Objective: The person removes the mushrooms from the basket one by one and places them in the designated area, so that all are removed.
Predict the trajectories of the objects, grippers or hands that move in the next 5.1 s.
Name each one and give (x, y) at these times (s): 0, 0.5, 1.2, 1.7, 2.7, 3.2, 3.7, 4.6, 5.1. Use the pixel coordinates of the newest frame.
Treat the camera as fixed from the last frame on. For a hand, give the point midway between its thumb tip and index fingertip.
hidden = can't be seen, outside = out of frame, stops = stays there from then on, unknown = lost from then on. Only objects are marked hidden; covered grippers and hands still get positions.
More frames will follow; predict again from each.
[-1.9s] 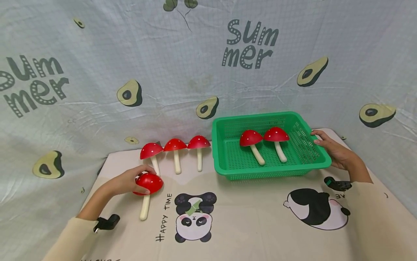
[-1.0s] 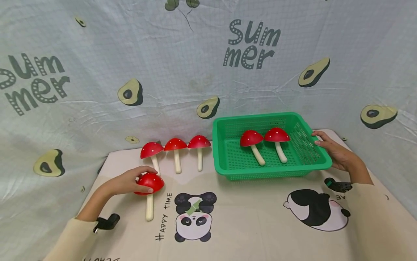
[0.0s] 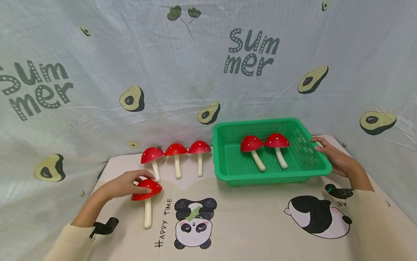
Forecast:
left hand: (149, 186) (151, 189) (152, 184) (155, 177) (192, 158) (207, 150) (220, 149) (238, 142) (248, 144)

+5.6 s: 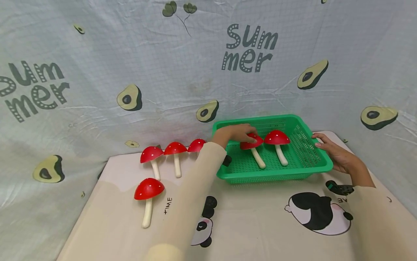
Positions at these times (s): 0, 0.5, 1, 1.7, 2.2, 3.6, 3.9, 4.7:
red-capped toy mushroom: (253, 147) (253, 147) (254, 148) (255, 148) (257, 146) (259, 140) (261, 141) (254, 145)
left hand: (255, 141) (260, 144) (260, 144) (258, 139) (260, 136) (262, 129) (261, 132) (254, 135)

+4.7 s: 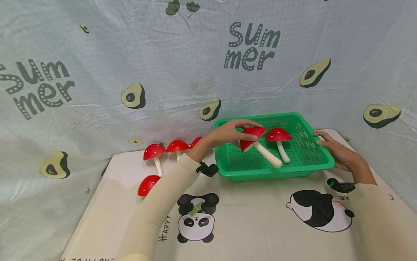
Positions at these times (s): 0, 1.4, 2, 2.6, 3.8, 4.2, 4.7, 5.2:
red-capped toy mushroom: (256, 143) (244, 149) (239, 149) (228, 151) (204, 159) (196, 163) (189, 166) (183, 166)
left hand: (256, 133) (244, 141) (239, 141) (229, 143) (203, 152) (195, 156) (188, 158) (183, 160)

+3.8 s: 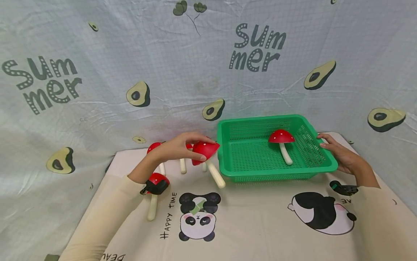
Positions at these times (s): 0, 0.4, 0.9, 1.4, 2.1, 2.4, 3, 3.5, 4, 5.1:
red-capped toy mushroom: (207, 159) (199, 162) (191, 165) (184, 166) (182, 171) (182, 173) (181, 178) (181, 183) stops
left hand: (207, 151) (198, 155) (192, 157) (187, 159) (185, 164) (184, 167) (184, 175) (184, 180) stops

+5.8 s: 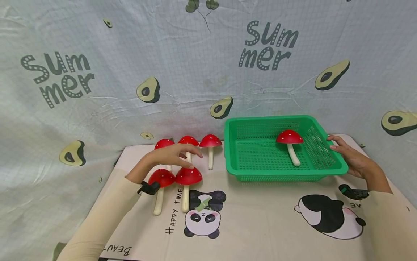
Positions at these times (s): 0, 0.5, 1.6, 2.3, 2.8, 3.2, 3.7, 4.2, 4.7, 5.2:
left hand: (194, 164) (204, 158) (233, 144) (249, 138) (255, 136) (259, 139) (266, 137) (277, 136) (290, 141) (288, 148)

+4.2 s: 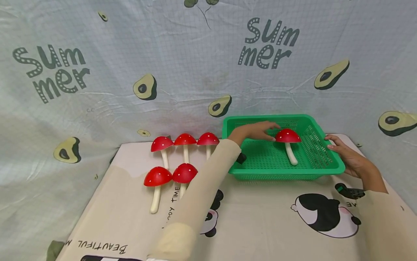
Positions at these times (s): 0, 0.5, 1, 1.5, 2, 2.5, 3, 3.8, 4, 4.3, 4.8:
red-capped toy mushroom: (287, 143) (289, 145) (285, 151) (285, 151) (294, 151) (290, 147) (278, 137) (258, 136) (256, 139) (254, 138) (247, 139)
left hand: (275, 135) (288, 140) (286, 147) (287, 147) (298, 146) (296, 143) (284, 131) (264, 129) (262, 132) (260, 131) (252, 132)

